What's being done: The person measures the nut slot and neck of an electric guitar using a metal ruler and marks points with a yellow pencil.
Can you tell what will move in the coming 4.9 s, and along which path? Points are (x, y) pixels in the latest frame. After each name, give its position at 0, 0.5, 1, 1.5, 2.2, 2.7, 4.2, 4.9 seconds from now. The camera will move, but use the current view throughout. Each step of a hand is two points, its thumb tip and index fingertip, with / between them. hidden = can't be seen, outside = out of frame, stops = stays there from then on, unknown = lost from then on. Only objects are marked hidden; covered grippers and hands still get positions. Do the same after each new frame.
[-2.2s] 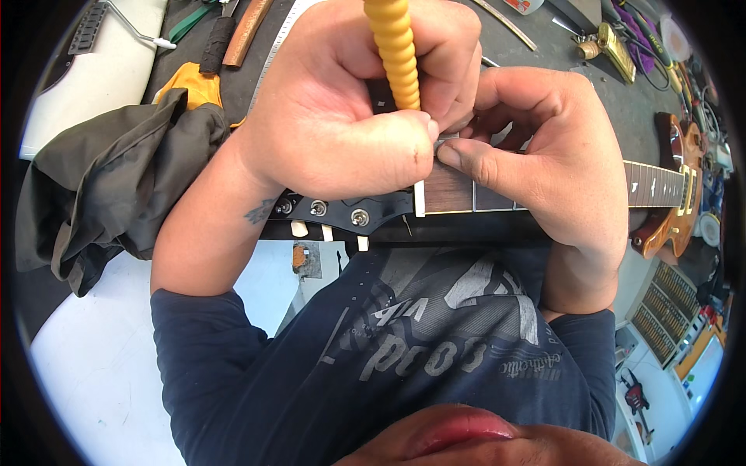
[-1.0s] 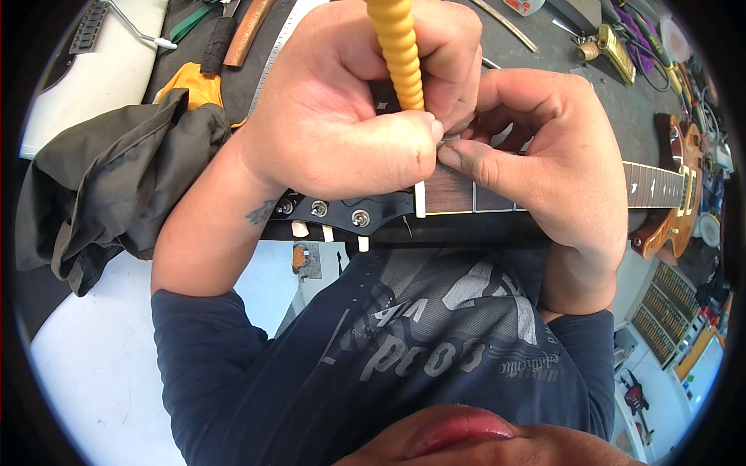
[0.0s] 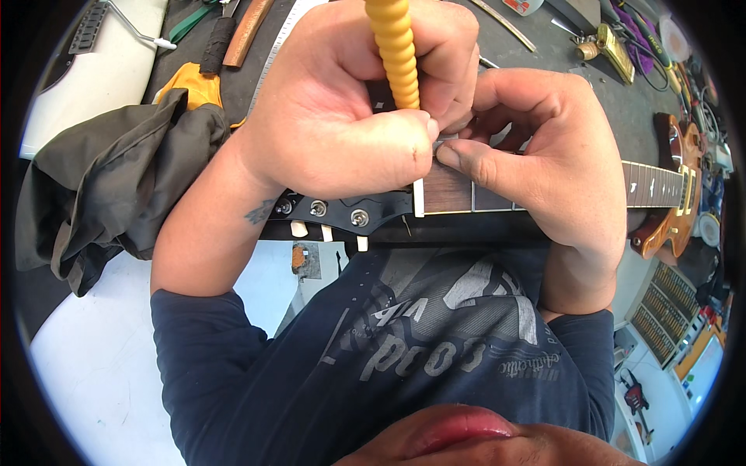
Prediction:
yellow pencil with turtle topper: (396, 49) (376, 42) (284, 2) (232, 7) (239, 23) (235, 38) (229, 17) (246, 237)
short metal ruler: (446, 139) (435, 138) (505, 21) (513, 3) (523, 24) (514, 24) stops
left hand: (426, 161)/(395, 135) (417, 134)/(388, 107) (347, 38)/(321, 19) outside outside outside outside (274, 178)/(278, 167)
right hand: (445, 156)/(440, 117) (448, 155)/(446, 123) (503, 73)/(508, 53) (529, 66)/(515, 48) (540, 70)/(518, 41) (530, 76)/(509, 41) unknown

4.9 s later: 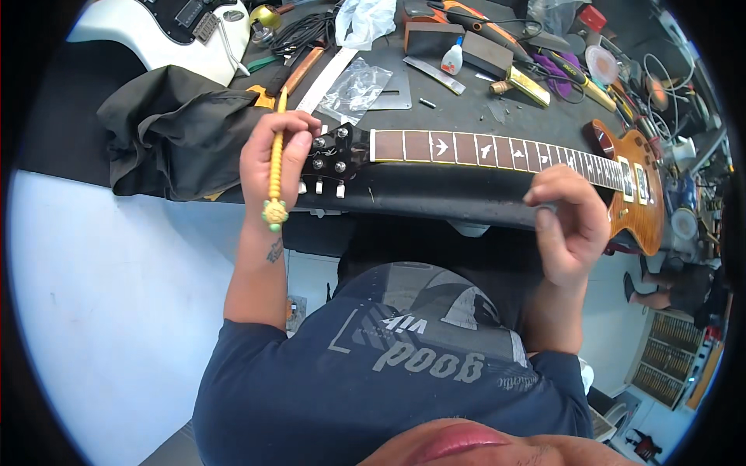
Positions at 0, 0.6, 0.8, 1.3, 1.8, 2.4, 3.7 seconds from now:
yellow pencil with turtle topper: (277, 157) (303, 80) (320, 82) (247, 105) (331, 145) (372, 166) (309, 155)
long steel ruler: (325, 82) (325, 82) (338, 65) (327, 87) (532, 168) (454, 104) (387, 195)
left hand: (304, 128)/(307, 123) (325, 61)/(310, 59) (322, 78)/(314, 68) (294, 103)/(272, 91) (398, 101)/(376, 113) (441, 152)/(400, 138) (342, 123)/(326, 122)
right hand: (538, 210)/(539, 190) (473, 176)/(479, 162) (472, 177)/(478, 161) (475, 178)/(479, 166) (501, 156)/(518, 154) (510, 48)/(476, 25) (391, 187)/(394, 142)

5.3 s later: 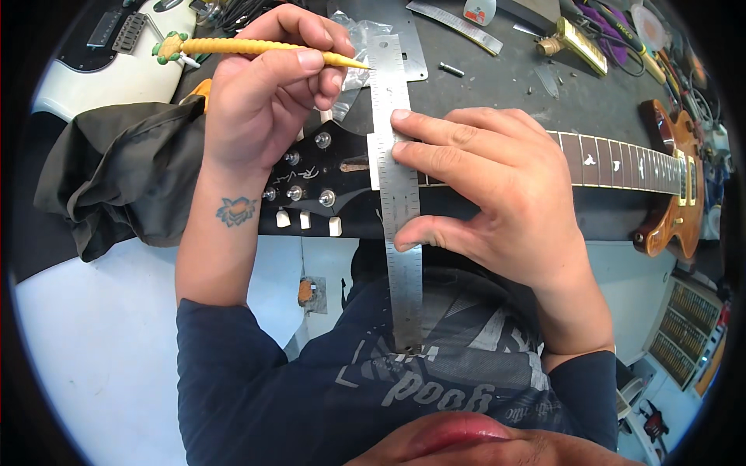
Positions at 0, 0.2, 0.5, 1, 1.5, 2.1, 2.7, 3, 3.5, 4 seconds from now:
yellow pencil with turtle topper: (262, 49) (263, 48) (261, 58) (267, 71) (261, 69) (261, 65) (318, 61) (273, 40) (262, 44) (282, 48)
long steel ruler: (399, 192) (398, 194) (400, 193) (400, 196) (400, 197) (400, 198) (405, 223) (406, 232) (401, 234) (399, 220)
left hand: (299, 53)/(319, 37) (299, 52)/(321, 35) (307, 73)/(311, 56) (319, 101)/(321, 83) (317, 96)/(318, 78) (312, 89)/(316, 74) (295, 54)/(301, 45) (307, 44)/(311, 40) (311, 63)/(318, 52) (332, 70)/(344, 63)
right hand: (410, 240)/(416, 149) (409, 243)/(413, 150) (412, 242)/(411, 149) (413, 241)/(412, 148) (413, 236)/(412, 147) (414, 238)/(410, 149) (438, 187)/(409, 162) (435, 196)/(414, 174) (440, 200)/(412, 178) (441, 206)/(414, 185)

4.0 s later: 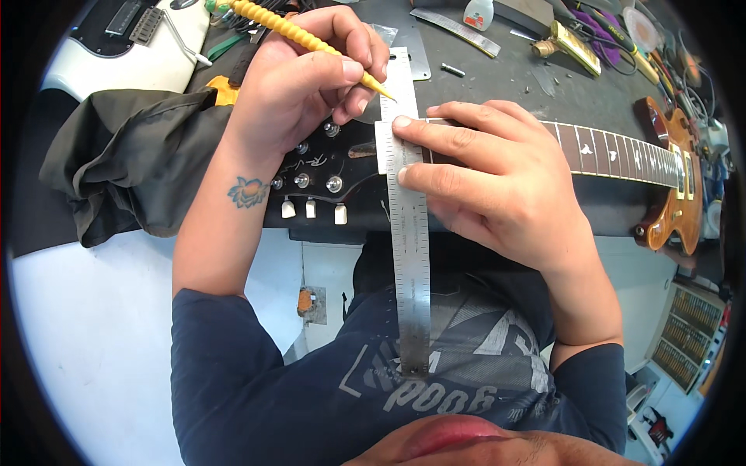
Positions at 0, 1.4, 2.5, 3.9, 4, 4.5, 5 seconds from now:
yellow pencil with turtle topper: (303, 40) (310, 53) (308, 57) (315, 58) stops
long steel ruler: (408, 207) (423, 217) (417, 207) stops
left hand: (348, 61)/(358, 57) (359, 91)/(370, 79) (349, 87)/(354, 71) (351, 83)/(368, 69) stops
right hand: (448, 195)/(422, 170) (446, 196)/(437, 180) (439, 202)/(436, 179) (443, 203)/(437, 180) (444, 203)/(437, 178) (450, 194)/(432, 171) (438, 203)/(431, 176)

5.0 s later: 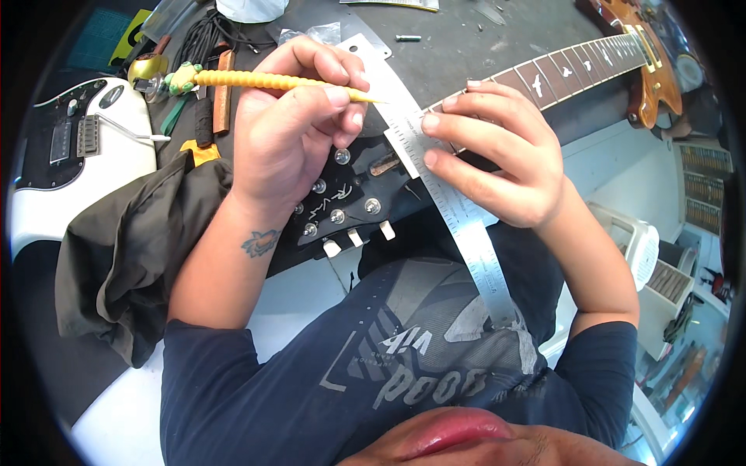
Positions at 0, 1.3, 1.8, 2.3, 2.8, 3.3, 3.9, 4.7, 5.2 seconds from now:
yellow pencil with turtle topper: (277, 82) (280, 81) (277, 81) (280, 83) (279, 84) (273, 95) (277, 108) (283, 122) (285, 127)
long steel ruler: (445, 186) (432, 178) (433, 176) (436, 176) (431, 173) stops
left hand: (332, 91)/(338, 72) (322, 88)/(335, 70) (321, 88)/(335, 71) (327, 91)/(332, 73) (329, 93)/(335, 76) (349, 110)/(340, 93) (361, 129)/(354, 120) (377, 149)/(368, 131) (376, 160)/(369, 143)
right hand: (456, 170)/(443, 149) (438, 170)/(439, 151) stops

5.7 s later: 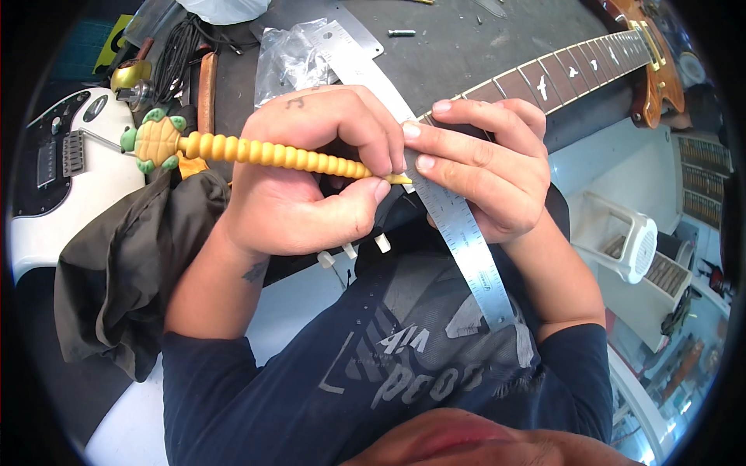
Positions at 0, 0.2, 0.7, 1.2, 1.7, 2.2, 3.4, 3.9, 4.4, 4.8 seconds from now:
yellow pencil with turtle topper: (275, 155) (262, 116) (269, 115) (273, 113) (270, 109) (269, 107) (251, 106) stops
long steel ruler: (429, 182) (427, 180) (429, 182) (423, 182) (419, 178) (416, 176) (406, 173) (402, 169) (407, 169) (411, 170)
left hand: (377, 188)/(372, 169) (359, 146)/(345, 121) (345, 135)/(334, 111) (330, 133)/(325, 108) (318, 125)/(318, 99) (314, 123)/(317, 98) (309, 117)/(302, 98) (307, 117)/(301, 98) (312, 118)/(306, 98) (317, 118)/(315, 97)
right hand: (433, 181)/(430, 157) (430, 179)/(429, 158) (437, 174)/(434, 163) (424, 178)/(436, 162) (415, 176)/(427, 157) (414, 172)/(423, 151) (416, 170)/(420, 161) (416, 172)/(417, 164) (424, 177)/(425, 168) (426, 180)/(429, 169)

